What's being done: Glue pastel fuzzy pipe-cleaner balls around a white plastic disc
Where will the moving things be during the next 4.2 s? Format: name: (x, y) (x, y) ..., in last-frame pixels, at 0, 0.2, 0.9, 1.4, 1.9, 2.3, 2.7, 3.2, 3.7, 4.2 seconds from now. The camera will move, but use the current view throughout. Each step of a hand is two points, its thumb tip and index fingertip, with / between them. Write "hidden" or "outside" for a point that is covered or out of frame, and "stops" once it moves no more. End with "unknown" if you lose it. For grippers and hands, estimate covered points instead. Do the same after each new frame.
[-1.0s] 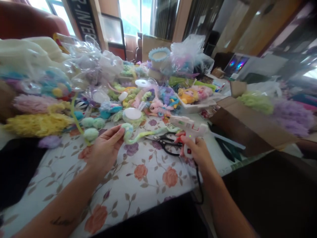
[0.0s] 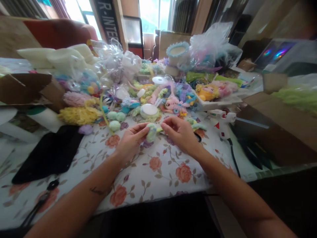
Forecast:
left hand: (151, 127)/(152, 124) (153, 129)/(154, 125) (155, 132)/(156, 127) (156, 133)/(156, 130) (156, 134)/(155, 131) (155, 134)/(154, 132) stops
right hand: (163, 126)/(164, 130) (157, 126)/(159, 129) (157, 133)/(160, 133) (157, 133)/(161, 132) (156, 134)/(161, 134) (156, 134)/(161, 135) (156, 134)/(161, 133) (156, 135)/(161, 135) (155, 134)/(161, 134) (154, 137)/(159, 136)

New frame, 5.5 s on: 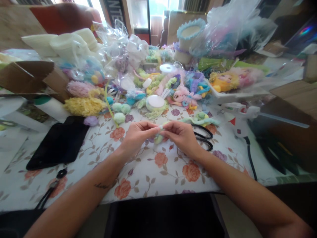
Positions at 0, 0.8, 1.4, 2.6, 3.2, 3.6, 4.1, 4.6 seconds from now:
left hand: (162, 128)/(161, 130) (162, 128)/(163, 126) (163, 130)/(163, 127) (156, 118)/(161, 129) (157, 119)/(161, 130) (161, 129)/(162, 129) stops
right hand: (159, 133)/(163, 131) (162, 129)/(167, 129) (163, 128)/(167, 127) (160, 132)/(165, 131) (159, 131)/(164, 131) (159, 133)/(162, 132) (160, 130)/(164, 129) (162, 126)/(164, 127)

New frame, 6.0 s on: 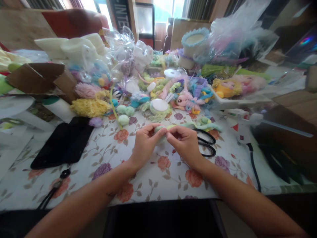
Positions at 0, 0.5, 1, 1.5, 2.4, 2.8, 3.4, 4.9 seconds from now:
pastel green fuzzy pipe-cleaner ball with tail: (161, 130) (162, 128) (160, 123) (157, 123) (165, 131) (164, 131) (164, 129) (166, 129)
left hand: (167, 129)/(165, 128) (161, 123)/(163, 121) (160, 124)/(158, 116) (157, 121)/(156, 119) (166, 130)/(166, 125) (165, 127)/(165, 124) (167, 134)/(167, 126) (166, 129)/(163, 128)
right hand: (168, 133)/(168, 139) (178, 121)/(178, 129) (166, 136)/(168, 122) (180, 129)/(180, 125) (170, 135)/(171, 135) (165, 138)/(168, 138) (170, 134)/(171, 139) (168, 133)/(169, 137)

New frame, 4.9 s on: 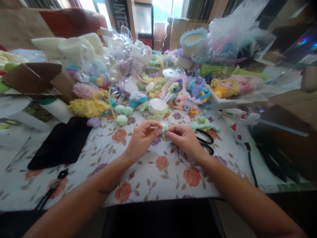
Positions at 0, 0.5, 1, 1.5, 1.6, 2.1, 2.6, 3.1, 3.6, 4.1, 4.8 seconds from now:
pastel green fuzzy pipe-cleaner ball with tail: (164, 129) (162, 130) (157, 126) (132, 109) (130, 108) (132, 110) (143, 122) (143, 123) (144, 124) (143, 123) (142, 123)
black-handled scissors: (203, 141) (203, 141) (203, 141) (189, 138) (191, 139) (184, 129) (172, 143) (171, 144) (171, 143) (169, 144) (169, 144)
left hand: (164, 129)/(161, 128) (165, 131)/(165, 125) (160, 129)/(159, 120) (138, 114)/(136, 105) (134, 112)/(131, 102) (134, 115)/(135, 105) (142, 128)/(150, 120) (139, 130)/(149, 121) (139, 131)/(150, 122) (138, 130)/(149, 120) (139, 129)/(149, 120)
right hand: (166, 133)/(167, 137) (165, 133)/(166, 136) (172, 129)/(172, 131) (192, 144)/(198, 139) (195, 144)/(200, 140) (187, 142)/(187, 143) (175, 146)/(183, 160) (175, 148)/(185, 158) (173, 148)/(186, 157) (168, 150)/(184, 157) (169, 150)/(184, 157)

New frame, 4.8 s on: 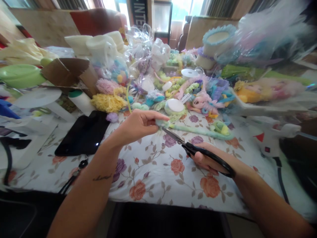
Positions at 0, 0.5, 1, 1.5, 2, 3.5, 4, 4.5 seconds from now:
pastel green fuzzy pipe-cleaner ball with tail: (162, 122) (162, 122) (160, 113) (162, 113) (162, 112) (164, 114) stops
black-handled scissors: (192, 148) (192, 148) (192, 138) stops
left hand: (158, 129)/(169, 120) (159, 129)/(170, 119) (164, 118)/(163, 108) (168, 119)/(163, 108) (166, 117)/(162, 108) (167, 116)/(161, 112) stops
right hand: (190, 155)/(204, 164) (191, 154)/(203, 164) (186, 148)/(202, 149) (187, 145)/(200, 147) (184, 145)/(200, 147) (185, 144)/(198, 147) (186, 145)/(198, 148) (183, 147)/(197, 150)

